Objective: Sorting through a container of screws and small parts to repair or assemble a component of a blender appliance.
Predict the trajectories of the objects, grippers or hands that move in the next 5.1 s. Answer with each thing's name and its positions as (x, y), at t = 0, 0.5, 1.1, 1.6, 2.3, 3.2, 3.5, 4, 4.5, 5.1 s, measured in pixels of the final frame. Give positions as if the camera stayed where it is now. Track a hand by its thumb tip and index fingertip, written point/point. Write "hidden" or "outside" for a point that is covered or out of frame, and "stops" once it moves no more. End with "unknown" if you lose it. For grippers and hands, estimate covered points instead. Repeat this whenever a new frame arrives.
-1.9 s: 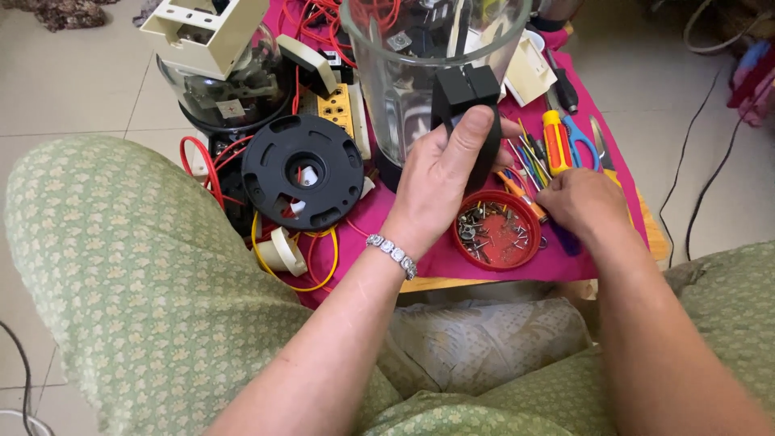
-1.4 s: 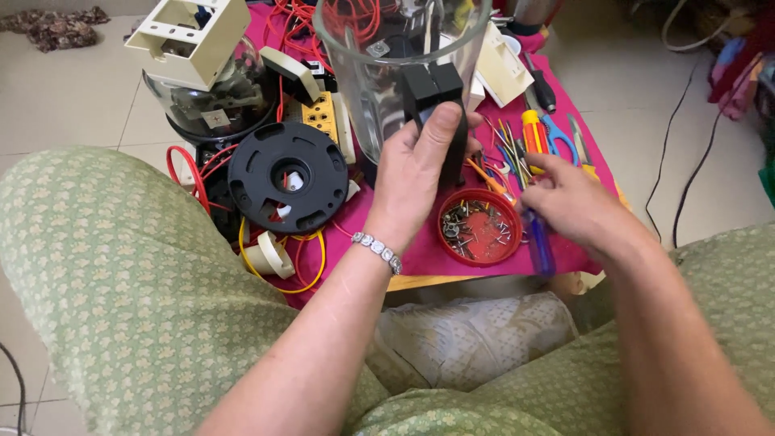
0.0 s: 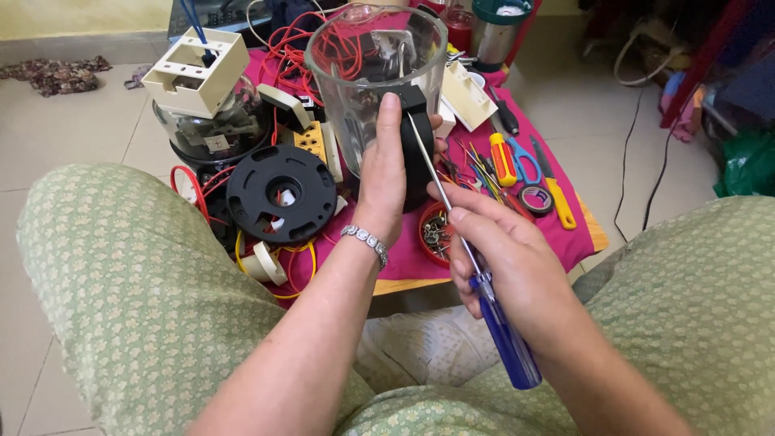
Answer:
blue-handled flat screwdriver: (472, 260) (483, 256) (487, 261) (463, 264) (354, 250) (462, 306) (461, 297) (460, 292) (455, 289) (359, 275)
black plastic handle half: (404, 143) (411, 145) (414, 144) (415, 143) (416, 146) (413, 138) (412, 139) (405, 133) (404, 126) (412, 129)
black plastic handle half: (424, 140) (429, 142) (431, 142) (432, 139) (435, 144) (432, 136) (431, 137) (431, 133) (425, 122) (433, 124)
left hand: (383, 102)/(442, 124) (394, 104)/(449, 131) (394, 102)/(450, 131) (396, 104)/(449, 126) (399, 101)/(454, 132) (390, 86)/(449, 120) (389, 86)/(448, 122) (428, 115)/(450, 129) (435, 121)/(430, 136) (431, 153)/(434, 148)
right hand: (462, 213)/(431, 190) (468, 210)/(430, 191) (473, 210)/(439, 184) (453, 214)/(428, 192) (378, 197)/(347, 226) (451, 251)/(441, 289) (451, 246)/(442, 287) (449, 244)/(442, 289) (443, 236)/(436, 275) (378, 226)/(356, 255)

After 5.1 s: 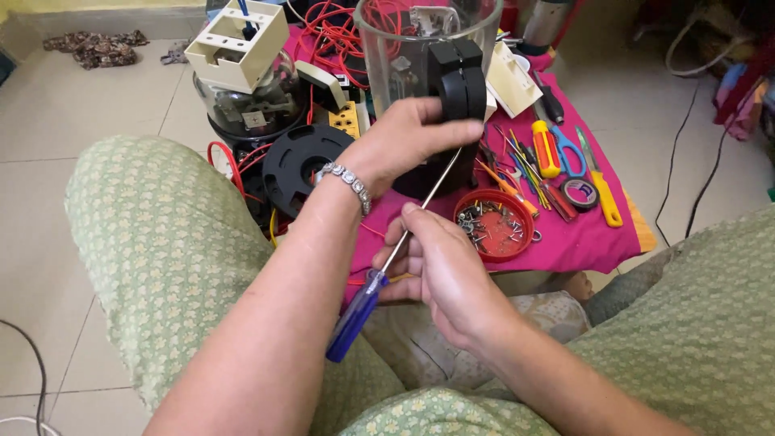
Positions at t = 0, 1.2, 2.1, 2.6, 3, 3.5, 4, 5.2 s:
blue-handled flat screwdriver: (390, 258) (462, 244) (439, 245) (426, 246) (516, 202) (512, 223) (544, 204) (501, 254)
clear glass blender jar: (424, 75) (421, 61) (417, 64) (410, 64) (423, 64) (420, 71) (413, 71) (421, 82)
black plastic handle half: (453, 109) (449, 74) (457, 76) (449, 78) (454, 85) (448, 97) (442, 102) (451, 104)
black plastic handle half: (476, 104) (471, 73) (477, 72) (469, 74) (476, 83) (471, 92) (464, 98) (473, 102)
left hand: (473, 134)/(474, 130) (463, 70)/(449, 84) (467, 73)/(454, 84) (464, 81)/(440, 82) (474, 106)/(449, 104) (466, 117)/(442, 115) (457, 126)/(445, 119) (452, 123)/(457, 124)
right hand: (413, 208)/(388, 237) (456, 217)/(438, 234) (387, 193)/(379, 199) (429, 218)/(409, 223) (491, 161)/(464, 173) (484, 167)/(455, 188) (503, 150)/(470, 182) (482, 218)/(460, 233)

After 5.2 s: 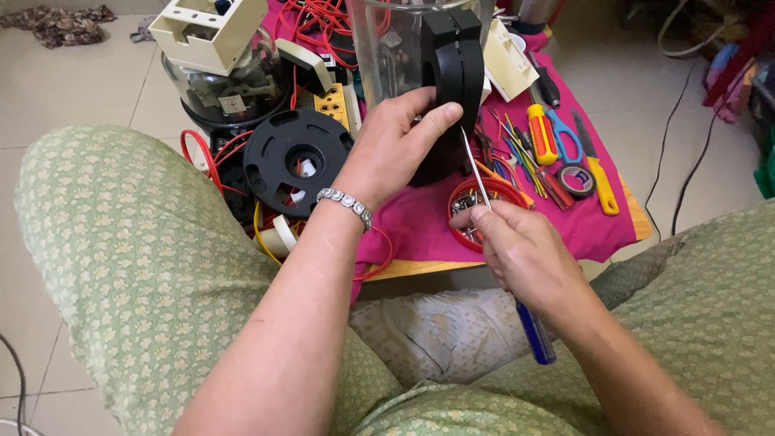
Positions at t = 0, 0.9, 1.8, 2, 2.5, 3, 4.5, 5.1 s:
blue-handled flat screwdriver: (503, 248) (382, 233) (510, 130) (500, 122) (502, 124) (503, 118) (560, 137) (578, 154)
black plastic handle half: (448, 87) (446, 87) (438, 95) (439, 90) (442, 86) (443, 84) (416, 130) (398, 183)
black plastic handle half: (472, 85) (472, 82) (469, 88) (471, 84) (475, 77) (478, 74) (525, 107) (529, 155)
left hand: (451, 109)/(455, 109) (466, 124)/(444, 115) (455, 130)/(447, 118) (454, 127)/(446, 114) (460, 121)/(449, 105) (465, 118)/(451, 107) (456, 151)/(443, 133) (423, 160)/(412, 152)
right hand: (483, 211)/(459, 227) (392, 191)/(371, 201) (470, 104)/(474, 87) (458, 102)/(460, 91) (463, 96)/(463, 85) (468, 91)/(464, 85) (557, 90)/(545, 102) (581, 89)/(567, 116)

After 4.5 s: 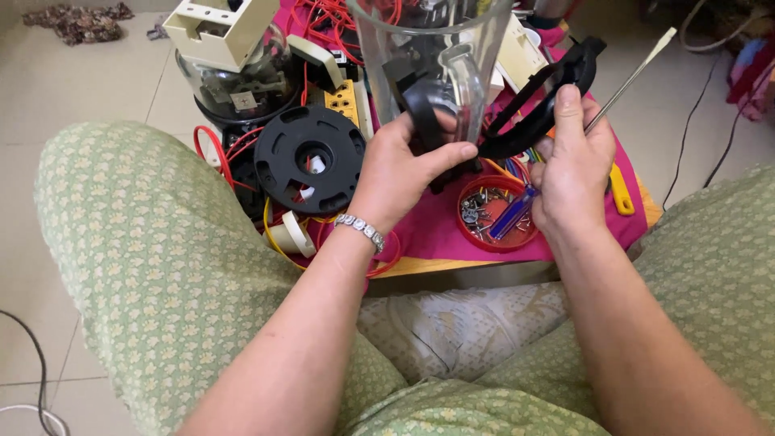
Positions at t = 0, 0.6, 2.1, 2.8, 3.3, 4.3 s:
blue-handled flat screwdriver: (575, 140) (593, 158) (582, 185) (448, 186) (422, 193) (552, 210)
black plastic handle half: (426, 131) (407, 184) (347, 195) (371, 209) (374, 210) (376, 216)
black plastic handle half: (539, 109) (542, 158) (524, 174) (393, 164) (385, 185) (404, 194)
left hand: (467, 153)/(454, 134) (433, 162)/(422, 152) (327, 146)/(333, 137) (298, 159)/(357, 159) (350, 150)/(356, 165) (346, 161)/(341, 171)
right hand: (573, 91)/(560, 103) (598, 91)/(583, 118) (579, 123)/(568, 146) (381, 189)/(390, 159) (380, 203)/(370, 171) (501, 191)/(499, 192)

